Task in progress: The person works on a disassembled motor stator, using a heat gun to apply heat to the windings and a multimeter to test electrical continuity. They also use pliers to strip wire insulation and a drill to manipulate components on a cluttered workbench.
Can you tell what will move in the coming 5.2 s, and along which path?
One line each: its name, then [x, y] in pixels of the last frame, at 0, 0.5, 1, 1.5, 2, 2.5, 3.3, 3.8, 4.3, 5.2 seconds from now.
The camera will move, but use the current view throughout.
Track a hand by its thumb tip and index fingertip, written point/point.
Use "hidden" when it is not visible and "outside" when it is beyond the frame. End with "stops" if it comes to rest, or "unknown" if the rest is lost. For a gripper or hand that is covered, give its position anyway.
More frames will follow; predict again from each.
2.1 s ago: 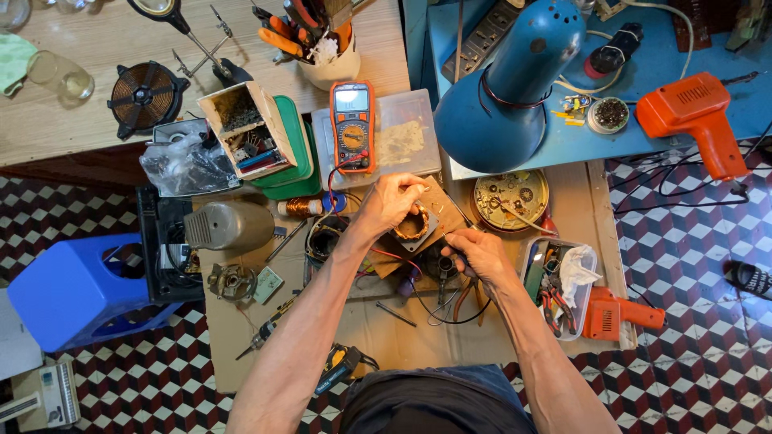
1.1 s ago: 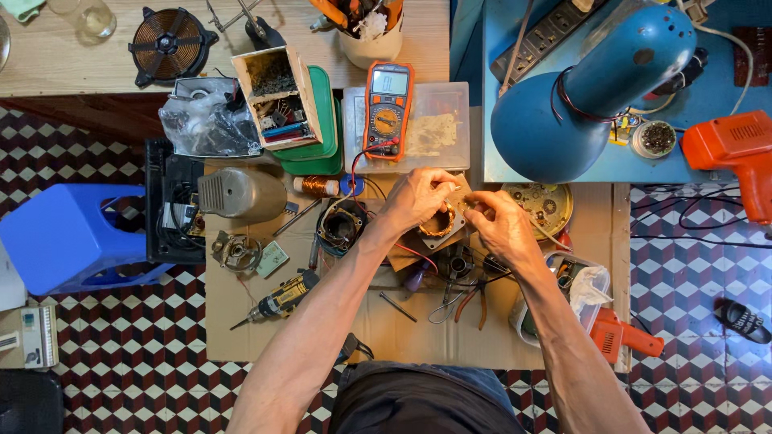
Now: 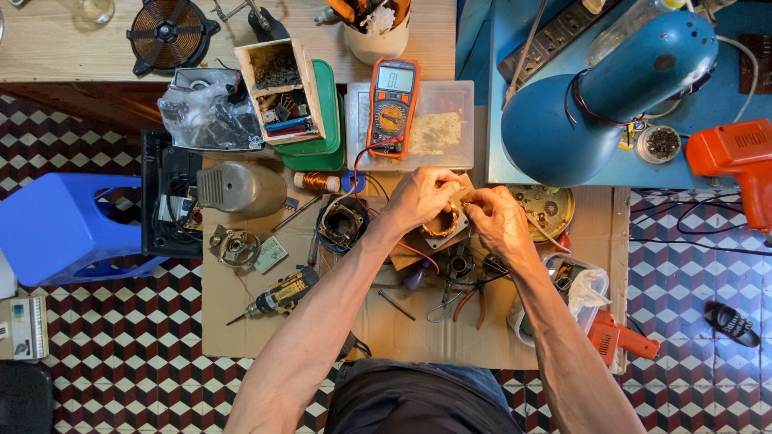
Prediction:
black multimeter probe: [479, 210] [480, 212] [482, 212] [483, 211] [485, 212] [511, 221] [490, 260] stops
right hand: [469, 206]/[471, 199] [472, 206]/[472, 200] [473, 205]/[473, 200] [473, 206]/[472, 201] [475, 206]/[473, 202] [500, 217]/[499, 211] [479, 238]/[477, 239] [477, 237]/[476, 238] [477, 238]/[476, 239] [480, 241]/[478, 245]

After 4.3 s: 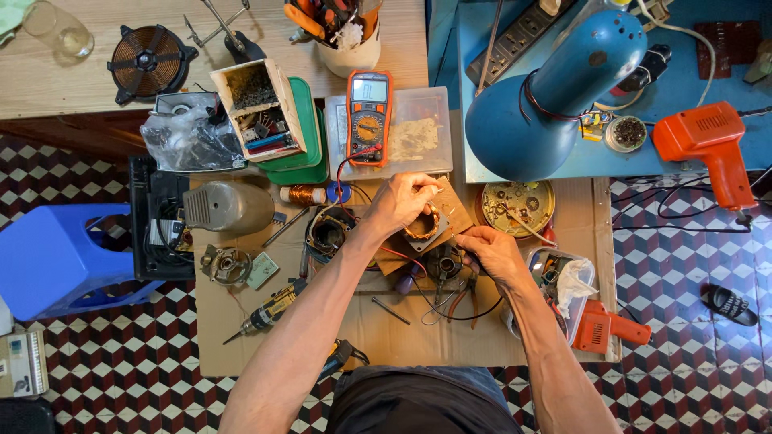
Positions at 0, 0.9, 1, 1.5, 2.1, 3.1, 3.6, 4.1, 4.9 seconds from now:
red multimeter probe: [408, 199] [411, 199] [409, 199] [413, 201] [406, 173] [412, 174] stops
left hand: [436, 189]/[439, 188] [435, 188]/[439, 189] [436, 188]/[439, 188] [440, 190]/[443, 188] [428, 180]/[432, 174] [434, 182]/[439, 178] [435, 181]/[440, 180] [432, 176]/[437, 173] [430, 172]/[436, 171]

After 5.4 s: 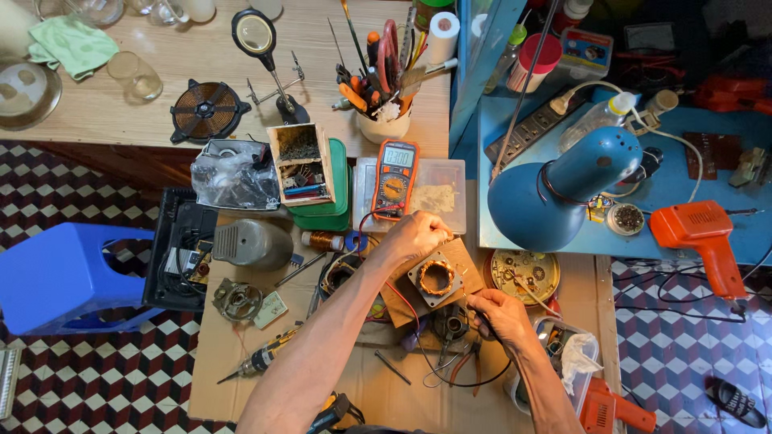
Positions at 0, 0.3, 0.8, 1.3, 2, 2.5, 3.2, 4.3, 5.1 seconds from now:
black multimeter probe: [484, 322] [483, 321] [483, 320] [483, 319] [489, 342] [477, 347] stops
red multimeter probe: [425, 233] [425, 232] [425, 232] [427, 232] [356, 339] hidden hidden [324, 326] [324, 326]
left hand: [442, 234]/[446, 232] [442, 234]/[446, 232] [443, 233]/[446, 232] [442, 233]/[447, 231] [376, 319]/[380, 316] [365, 322]/[359, 312] [442, 243]/[437, 234] [441, 248]/[438, 246] [443, 251]/[440, 252]
right hand: [471, 297]/[470, 303] [472, 297]/[470, 303] [470, 296]/[470, 301] [472, 295]/[470, 301] [483, 328]/[476, 330] [470, 354]/[477, 344] [478, 251]/[478, 235] [448, 245]/[449, 242] [455, 238]/[453, 242]

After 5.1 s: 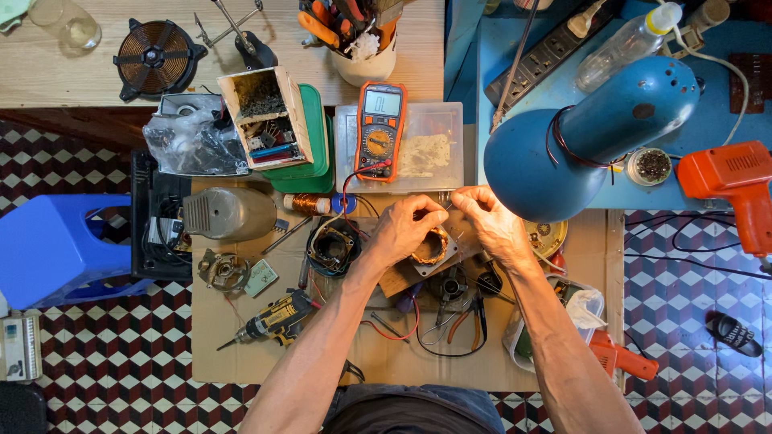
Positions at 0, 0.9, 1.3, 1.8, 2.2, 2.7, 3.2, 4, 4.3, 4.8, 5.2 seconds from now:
short cream multi-core cable: [545, 259] [545, 259] [545, 259] [545, 259] [545, 259] [539, 241] [544, 238] [479, 260] [465, 255] [458, 254] [457, 253]
right hand: [457, 199]/[455, 201] [528, 298]/[515, 295] [551, 336]/[541, 326] [535, 361]/[531, 350] [551, 271]/[557, 265] [541, 246]/[544, 243] [551, 248]/[551, 240] [469, 275]/[472, 267] [457, 268]/[460, 260] [451, 264]/[452, 256] [451, 264]/[453, 257]

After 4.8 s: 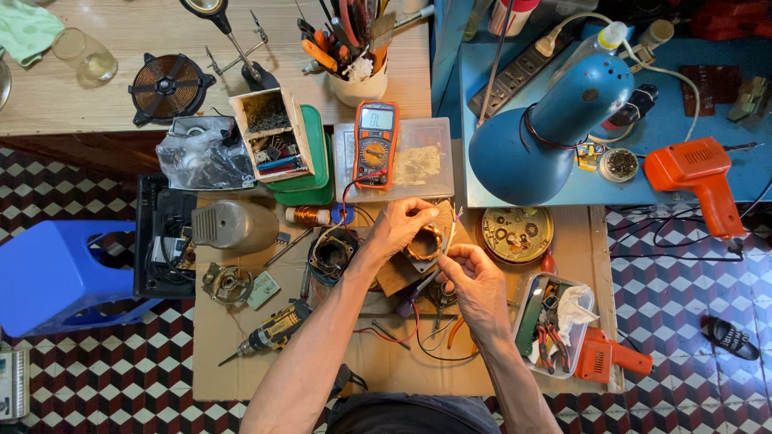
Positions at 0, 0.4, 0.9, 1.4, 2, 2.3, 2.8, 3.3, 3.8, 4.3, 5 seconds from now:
short cream multi-core cable: [448, 247] [446, 247] [446, 246] [447, 245] [444, 245] [416, 246] [410, 250] [403, 251] [406, 255] [401, 265] [399, 271]
left hand: [433, 212]/[432, 211] [433, 211]/[432, 211] [433, 211]/[432, 211] [432, 212]/[431, 211] [414, 195]/[416, 194] [407, 222]/[418, 228] [412, 220]/[426, 224] [411, 233]/[421, 231] [411, 236]/[419, 232] [407, 241]/[412, 237] [411, 241]/[414, 241]
right hand: [442, 259]/[443, 252] [442, 259]/[444, 254] [443, 258]/[445, 251] [444, 256]/[446, 251] [438, 256]/[442, 250] [412, 255]/[413, 248] [413, 259]/[411, 252] [429, 228]/[427, 215] [431, 231]/[430, 222] [424, 240]/[423, 236] [427, 242]/[423, 246]

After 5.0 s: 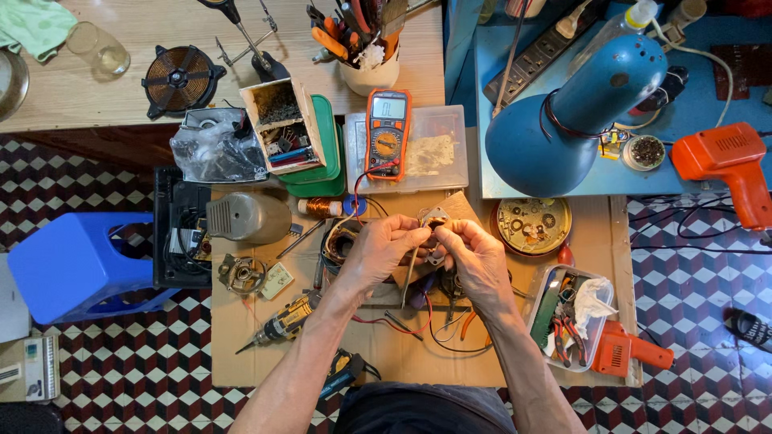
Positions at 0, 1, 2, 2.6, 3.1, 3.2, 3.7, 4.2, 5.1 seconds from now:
short cream multi-core cable: [411, 260] [428, 240] [432, 234] stops
left hand: [425, 229]/[427, 230] [434, 198]/[433, 201] [443, 195]/[440, 197] [444, 197]/[441, 199] stops
right hand: [440, 231]/[436, 235] [472, 205]/[465, 206] [461, 199]/[450, 199] [462, 199]/[455, 204] [472, 186]/[460, 200] [468, 186]/[460, 203] [459, 196]/[454, 200] [459, 195]/[454, 198] [456, 196]/[453, 204]

